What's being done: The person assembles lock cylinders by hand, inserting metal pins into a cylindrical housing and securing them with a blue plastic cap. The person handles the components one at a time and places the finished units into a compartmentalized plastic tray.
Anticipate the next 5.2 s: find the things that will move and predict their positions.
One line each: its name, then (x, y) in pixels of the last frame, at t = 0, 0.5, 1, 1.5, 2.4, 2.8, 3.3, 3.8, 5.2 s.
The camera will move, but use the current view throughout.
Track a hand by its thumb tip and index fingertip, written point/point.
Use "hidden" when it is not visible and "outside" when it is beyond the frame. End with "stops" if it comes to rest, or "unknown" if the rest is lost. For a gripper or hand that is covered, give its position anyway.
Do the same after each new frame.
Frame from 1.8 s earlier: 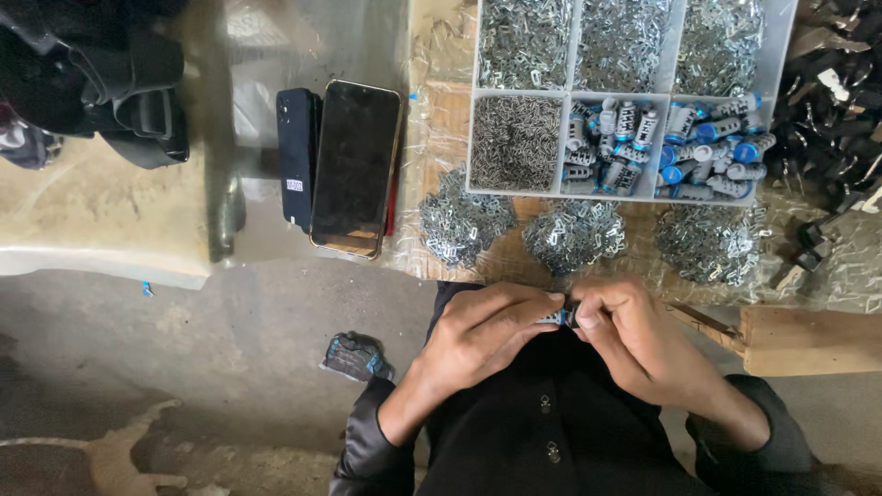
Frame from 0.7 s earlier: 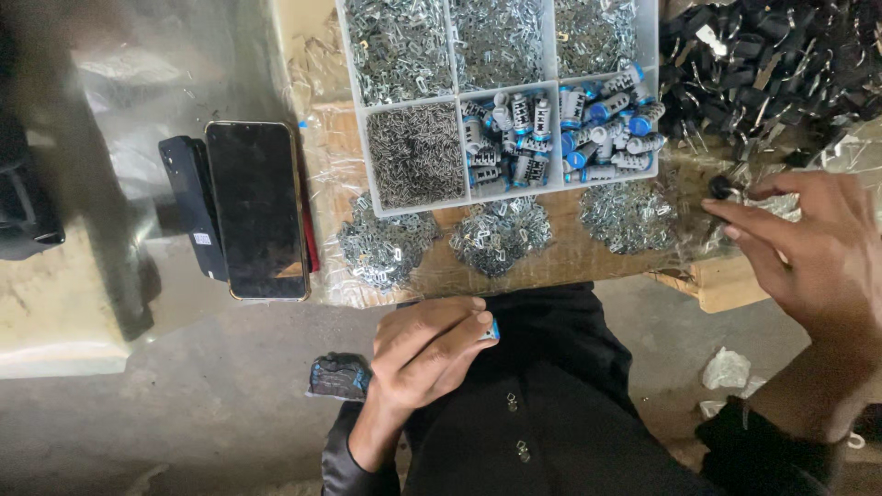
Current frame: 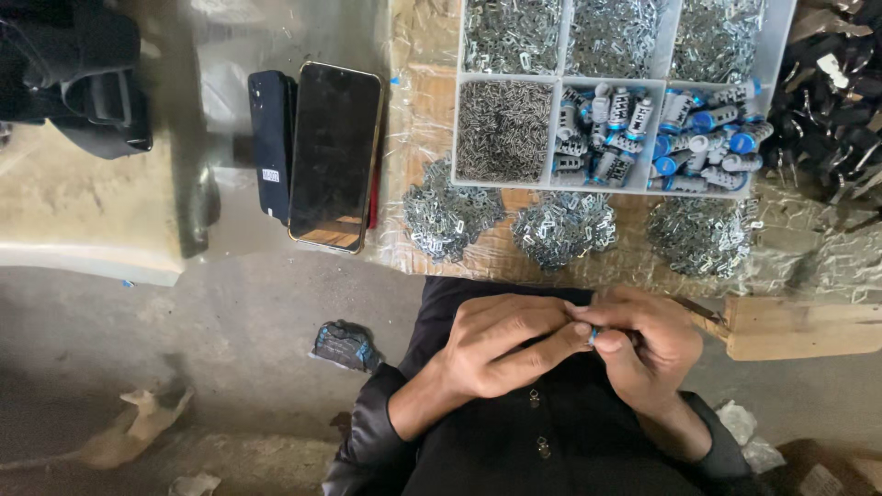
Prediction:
grey lock cylinder with blue cap: (587, 336) (587, 339) (655, 403) hidden hidden hidden hidden hidden hidden
grey lock cylinder with blue cap: hidden hidden hidden hidden (452, 145) (449, 159) (508, 163) (518, 178) (511, 180)
black-headed key: (624, 338) (659, 371) (699, 410) hidden hidden hidden hidden hidden hidden
left hand: (584, 351)/(582, 330) (572, 351)/(583, 336) (577, 365)/(561, 333) (563, 260)/(559, 239) (461, 152)/(460, 129) (465, 162)/(452, 146) (496, 170)/(497, 144) (507, 184)/(513, 149) (502, 191)/(504, 168)
right hand: (597, 341)/(584, 312) (591, 322)/(576, 296) (722, 396)/(680, 386) (859, 245)/(871, 236) (528, 169)/(546, 139) (523, 125)/(548, 126) (535, 160)/(543, 157) (529, 173)/(540, 170) (518, 189)/(531, 188)

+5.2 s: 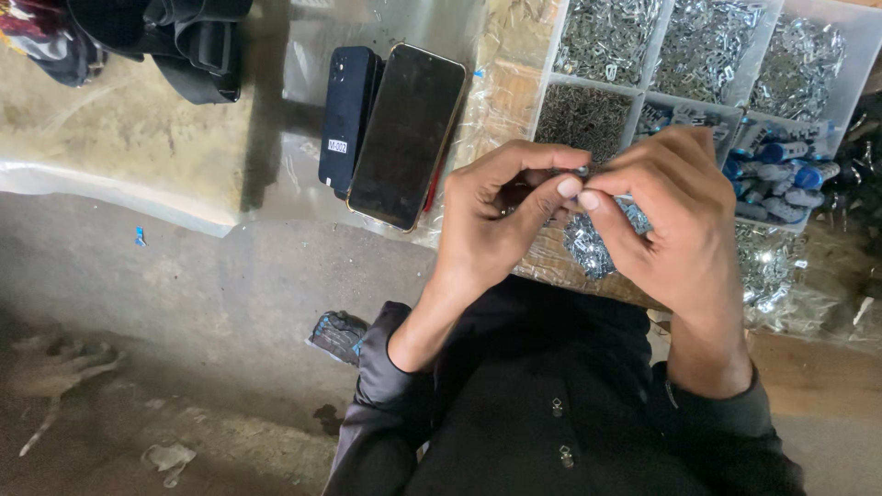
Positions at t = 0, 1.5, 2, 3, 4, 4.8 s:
grey lock cylinder with blue cap: (580, 179) (543, 153) (574, 156) (583, 171) (581, 171) (588, 166)
left hand: (570, 188)/(574, 166) (533, 152)/(536, 125) (562, 159)/(567, 132) (572, 169)/(581, 139) (569, 169)/(582, 139) (573, 166)/(577, 150)
right hand: (585, 189)/(600, 189) (592, 117)/(616, 131) (600, 145)/(612, 154) (595, 164)/(615, 169) (600, 154)/(616, 165) (618, 141)/(626, 153)

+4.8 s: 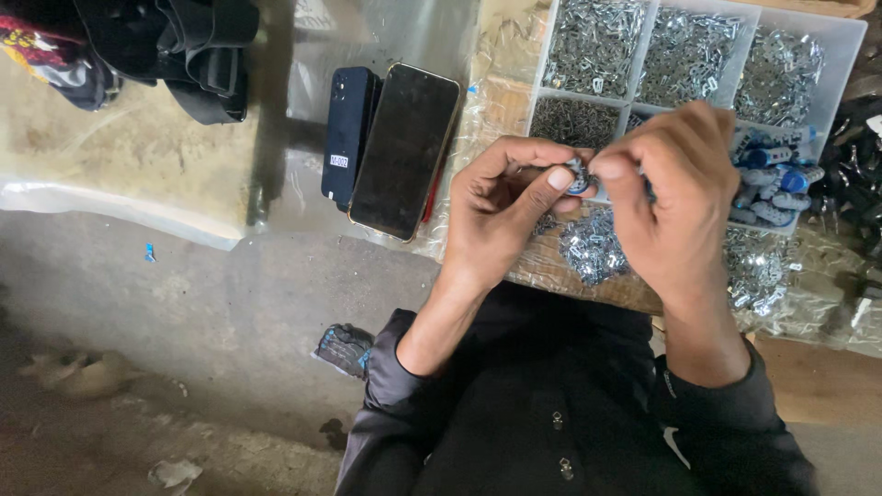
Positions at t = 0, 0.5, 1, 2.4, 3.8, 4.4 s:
grey lock cylinder with blue cap: (577, 176) (557, 177) (550, 294) (612, 330) (631, 348) (627, 343)
left hand: (563, 177)/(566, 161) (520, 166)/(540, 152) (542, 293)/(536, 269) (607, 327)/(604, 307) (620, 350)/(623, 328) (616, 343)/(621, 324)
right hand: (606, 151)/(614, 162) outside outside/(869, 297) (665, 310)/(687, 292) (655, 349)/(669, 346) (651, 336)/(658, 332)

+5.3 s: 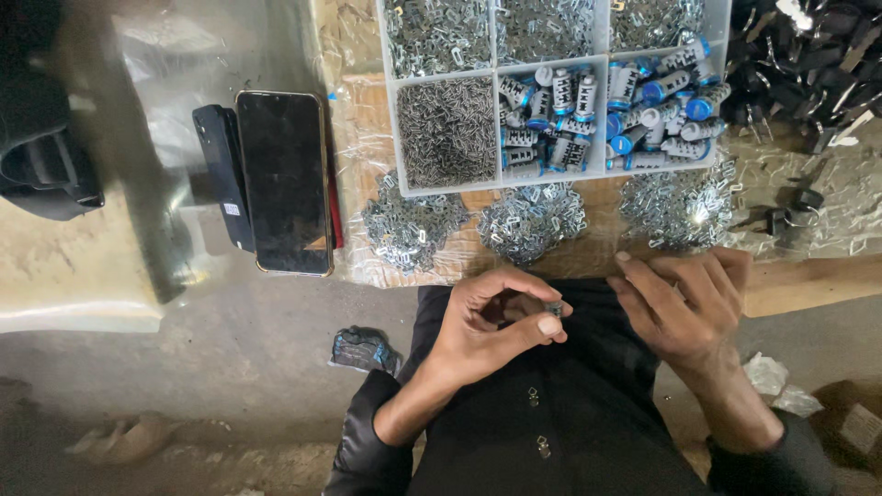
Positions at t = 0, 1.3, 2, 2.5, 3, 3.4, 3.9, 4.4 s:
grey lock cylinder with blue cap: (554, 314) (572, 324) (565, 313) (566, 317) (523, 306) (534, 316) (545, 317) (529, 328)
left hand: (551, 323)/(551, 299) (571, 329)/(576, 319) (558, 311)/(564, 291) (558, 329)/(559, 308) (521, 315)/(520, 292) (529, 320)/(530, 298) (538, 321)/(543, 301) (525, 335)/(528, 316)
right hand: (610, 279)/(624, 259) (602, 299)/(629, 266) (582, 310)/(589, 311) (567, 339)/(592, 333) (553, 287)/(557, 279) (554, 280)/(560, 273) (565, 309)/(576, 310) (529, 339)/(551, 329)

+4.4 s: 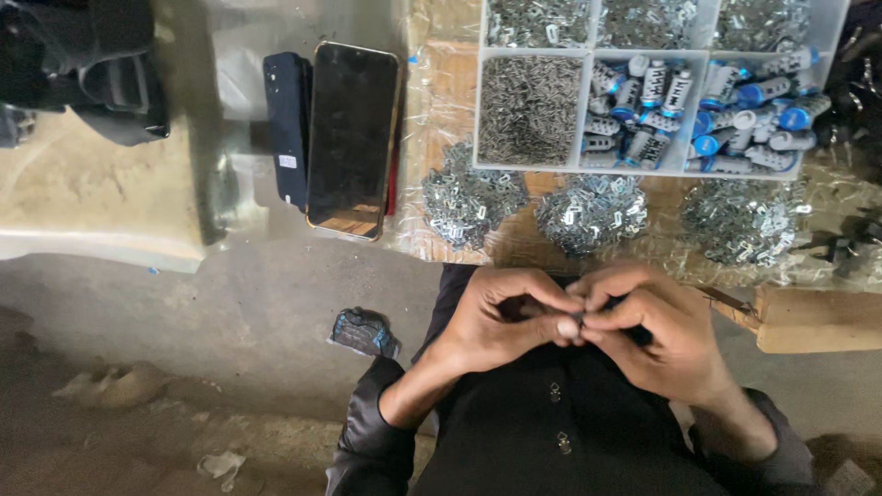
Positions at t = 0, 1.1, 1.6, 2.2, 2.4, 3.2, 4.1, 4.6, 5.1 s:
grey lock cylinder with blue cap: (577, 318) (502, 297) (509, 297) (474, 289) (472, 283) (484, 281) (506, 287) (546, 302) (607, 379)
left hand: (572, 324)/(578, 306) (492, 299)/(496, 277) (503, 300)/(507, 275) (468, 289)/(465, 271) (465, 283)/(464, 265) (481, 285)/(478, 263) (501, 298)/(498, 268) (537, 308)/(543, 283) (595, 390)/(610, 370)
right hand: (576, 329)/(603, 321) (514, 287)/(514, 282) (514, 281)/(517, 277) (513, 283)/(504, 251) (503, 282)/(514, 238) (520, 284)/(529, 274) (550, 294)/(551, 290) (550, 314)/(574, 319) (617, 388)/(651, 358)

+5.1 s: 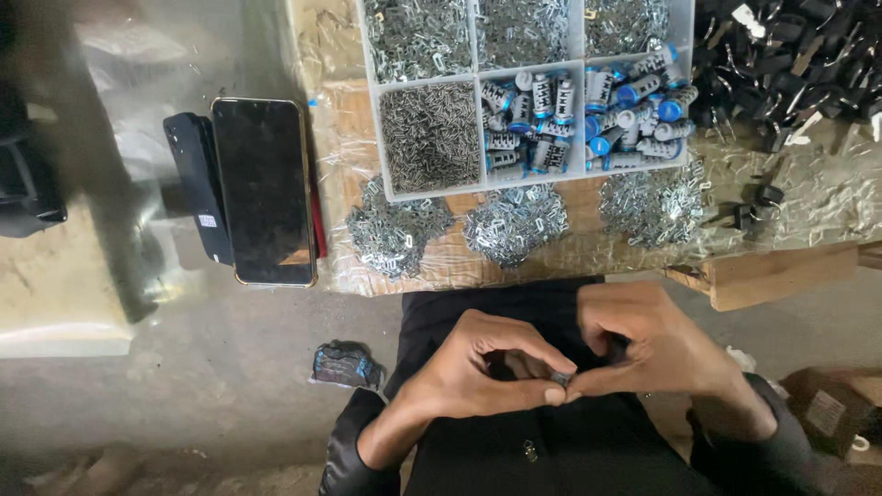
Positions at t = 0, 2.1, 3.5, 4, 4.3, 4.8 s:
grey lock cylinder with blue cap: hidden hidden (380, 162) (428, 160) (429, 165) (434, 169)
left hand: (553, 391)/(563, 367) (516, 247)/(519, 239) (383, 173)/(363, 151) (419, 173)/(412, 139) (422, 178)/(418, 139) (429, 179)/(421, 140)
right hand: (579, 381)/(604, 344) (798, 148)/(796, 145) (452, 97)/(493, 111) (439, 140)/(455, 141) stops

